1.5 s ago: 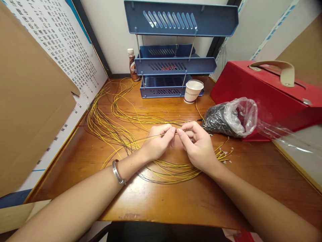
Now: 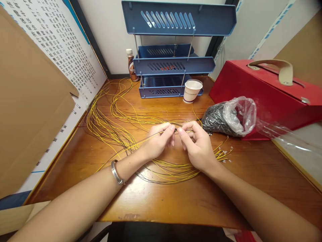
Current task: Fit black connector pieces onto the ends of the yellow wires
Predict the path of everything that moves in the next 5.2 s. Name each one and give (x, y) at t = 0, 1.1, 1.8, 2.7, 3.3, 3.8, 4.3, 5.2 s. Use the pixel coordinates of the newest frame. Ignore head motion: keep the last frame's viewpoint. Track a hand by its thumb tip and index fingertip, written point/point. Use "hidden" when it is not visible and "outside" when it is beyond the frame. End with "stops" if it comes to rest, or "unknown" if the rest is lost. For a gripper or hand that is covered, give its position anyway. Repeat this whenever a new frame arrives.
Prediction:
yellow and black wire pair: (179, 130) (178, 129) (176, 117) (172, 109) (174, 107) (174, 102) (173, 108) (173, 119)
small black connector piece: (175, 130) (174, 129) (166, 122) (156, 118) (160, 119) (159, 118) (157, 118) (163, 123)
left hand: (177, 125)/(173, 142) (174, 125)/(170, 143) (164, 119)/(164, 137) (157, 111)/(153, 129) (160, 112)/(157, 131) (159, 111)/(157, 131) (156, 111)/(153, 130) (161, 118)/(157, 135)
right hand: (177, 129)/(182, 133) (178, 126)/(181, 130) (193, 113)/(193, 108) (202, 111)/(213, 97) (192, 114)/(191, 111) (196, 115)/(209, 99) (208, 110)/(214, 96) (198, 103)/(203, 100)

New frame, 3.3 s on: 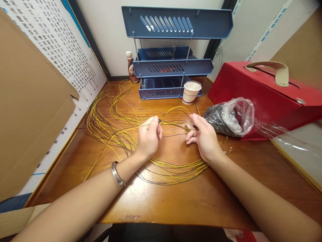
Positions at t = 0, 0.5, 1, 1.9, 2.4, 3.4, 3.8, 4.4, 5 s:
yellow and black wire pair: (174, 108) (173, 104) (172, 109) (173, 121) (171, 115) (174, 125) stops
small black connector piece: (159, 120) (159, 120) (156, 120) (162, 124) (160, 122) (171, 127) stops
left hand: (160, 113)/(156, 133) (159, 113)/(156, 132) (156, 112)/(153, 131) (160, 120)/(157, 136) (158, 117)/(155, 134) (173, 124)/(167, 143) (170, 124)/(165, 144) stops
right hand: (191, 115)/(190, 112) (194, 117)/(207, 100) (206, 111)/(213, 97) (197, 104)/(202, 101) unknown

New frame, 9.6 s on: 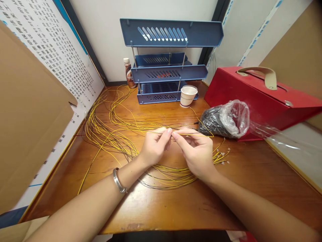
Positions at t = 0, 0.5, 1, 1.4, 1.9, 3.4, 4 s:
right hand: (173, 135)/(172, 135) (173, 134)/(173, 135) (173, 135)/(173, 135) (174, 133)/(176, 135) (174, 134)/(176, 136) (176, 132)/(179, 133) (175, 133)/(178, 135)

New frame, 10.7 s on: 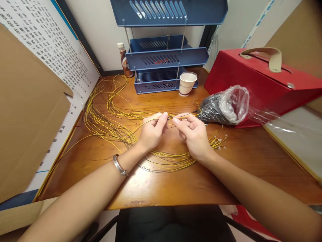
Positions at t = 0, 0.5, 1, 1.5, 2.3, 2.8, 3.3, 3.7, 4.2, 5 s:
yellow and black wire pair: (173, 118) (174, 119) (172, 118) (173, 119) (169, 119) (169, 118) (167, 115) (167, 115) (167, 115) (170, 118)
small black connector piece: (168, 118) (170, 120) (168, 119) (171, 120) (173, 117) (175, 115) (180, 109) (179, 110) (179, 110) (174, 116)
left hand: (169, 113)/(166, 131) (171, 115)/(167, 133) (169, 114)/(166, 132) (172, 115)/(167, 132) (171, 116)/(169, 131) (170, 115)/(168, 132) (157, 108)/(159, 126) (154, 108)/(157, 125) (153, 108)/(156, 125) (171, 115)/(170, 131)
right hand: (172, 119)/(176, 120) (171, 119)/(175, 120) (170, 120)/(174, 121) (171, 120)/(174, 122) (171, 120)/(172, 117) (170, 119)/(173, 119) (180, 110)/(183, 112) (180, 110)/(183, 113) (180, 109)/(183, 112) (168, 121)/(170, 121)

